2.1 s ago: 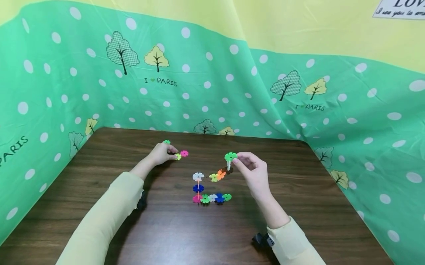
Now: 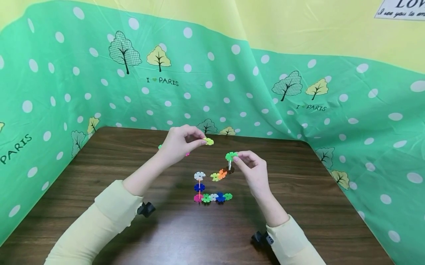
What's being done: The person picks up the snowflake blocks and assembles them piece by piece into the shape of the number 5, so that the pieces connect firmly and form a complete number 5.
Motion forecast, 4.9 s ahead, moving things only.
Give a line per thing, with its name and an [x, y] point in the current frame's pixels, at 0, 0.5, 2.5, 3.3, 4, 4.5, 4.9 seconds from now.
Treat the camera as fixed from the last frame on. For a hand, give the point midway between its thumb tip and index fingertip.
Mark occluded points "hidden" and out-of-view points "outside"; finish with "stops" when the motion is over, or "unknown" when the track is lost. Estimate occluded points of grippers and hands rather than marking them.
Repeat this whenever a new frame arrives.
yellow snowflake block: [209, 141] [221, 146] [222, 150] [220, 149] [219, 152] [209, 148] [204, 148]
green snowflake block: [231, 157] [231, 156] hidden [226, 154] [223, 154] [216, 151] [211, 152]
left hand: [211, 142] [226, 145] [228, 149] [228, 147] [226, 150] [218, 149] [212, 150]

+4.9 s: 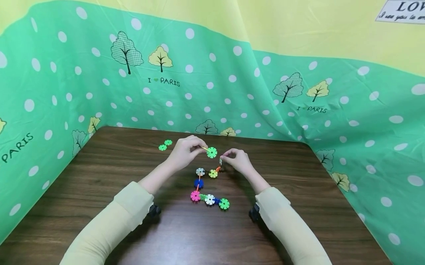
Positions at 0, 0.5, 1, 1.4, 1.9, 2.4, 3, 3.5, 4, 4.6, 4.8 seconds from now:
multicolored snowflake block assembly: [213, 174] [213, 174] [214, 173] [213, 169] [215, 170] [217, 175] [227, 176] [226, 177] [224, 177] [215, 177] [216, 176]
yellow snowflake block: [205, 149] [200, 147] [199, 146] [198, 142] [200, 141] [206, 142] [207, 145] [208, 144] [208, 143] [212, 145] [214, 145]
green snowflake block: [212, 152] [207, 150] [206, 149] [205, 145] [207, 144] [213, 148] [214, 151] [214, 150] [214, 149] [215, 152] [217, 152]
left hand: [213, 150] [209, 149] [207, 148] [206, 145] [209, 143] [215, 145] [218, 149] [219, 149] [218, 147] [218, 144] [221, 144]
right hand: [229, 157] [228, 163] [228, 160] [227, 152] [227, 153] [227, 161] [229, 158] [229, 156] [228, 156] [227, 151] [225, 150]

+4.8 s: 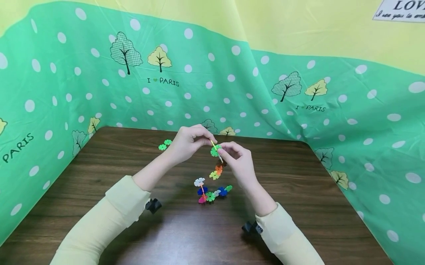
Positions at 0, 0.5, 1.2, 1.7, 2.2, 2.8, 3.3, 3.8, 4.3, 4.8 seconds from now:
yellow snowflake block: [213, 144] [217, 145] [214, 136] [213, 144] [213, 143] [215, 146] [214, 145] [217, 146] [218, 147] [221, 149]
green snowflake block: [216, 151] [217, 151] [219, 150] [220, 148] [220, 148] [220, 149] [219, 149] [221, 149] [225, 150] [229, 153]

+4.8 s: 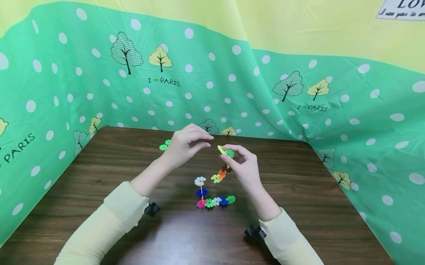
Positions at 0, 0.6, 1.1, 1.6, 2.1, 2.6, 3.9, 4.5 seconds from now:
yellow snowflake block: [222, 149] [227, 153] [228, 156] [227, 156] [226, 155] [226, 155] [222, 155] [221, 156]
green snowflake block: [163, 147] [163, 147] [164, 147] [166, 154] [166, 152] [181, 139] [216, 153] [215, 155]
left hand: [217, 142] [182, 139] [170, 147] [171, 154] [172, 152] [187, 139] [223, 150] [223, 151]
right hand: [228, 152] [233, 157] [234, 159] [233, 159] [233, 158] [232, 158] [229, 158] [228, 158]

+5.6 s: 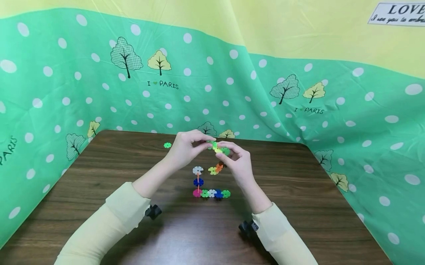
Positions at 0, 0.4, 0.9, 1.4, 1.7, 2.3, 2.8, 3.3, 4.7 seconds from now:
green snowflake block: [225, 151] [226, 152] [230, 153] [231, 154] [231, 154] [231, 154] [232, 154] [234, 155] hidden
pink snowflake block: [186, 156] [186, 156] [186, 156] [186, 156] [185, 156] [180, 163] [180, 164] [176, 160] [202, 144]
left hand: [220, 144] [216, 137] [195, 137] [189, 150] [190, 156] [188, 162] [186, 164] [182, 160] [208, 143]

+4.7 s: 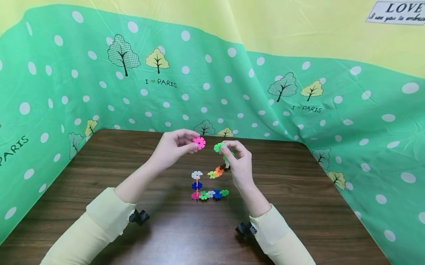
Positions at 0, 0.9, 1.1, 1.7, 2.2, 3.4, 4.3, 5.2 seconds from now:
pink snowflake block: [199, 143] [208, 148] [208, 149] [209, 149] [207, 149] [210, 149] stops
left hand: [205, 142] [214, 147] [214, 148] [215, 150] [214, 149] [217, 150] [195, 136] [172, 146]

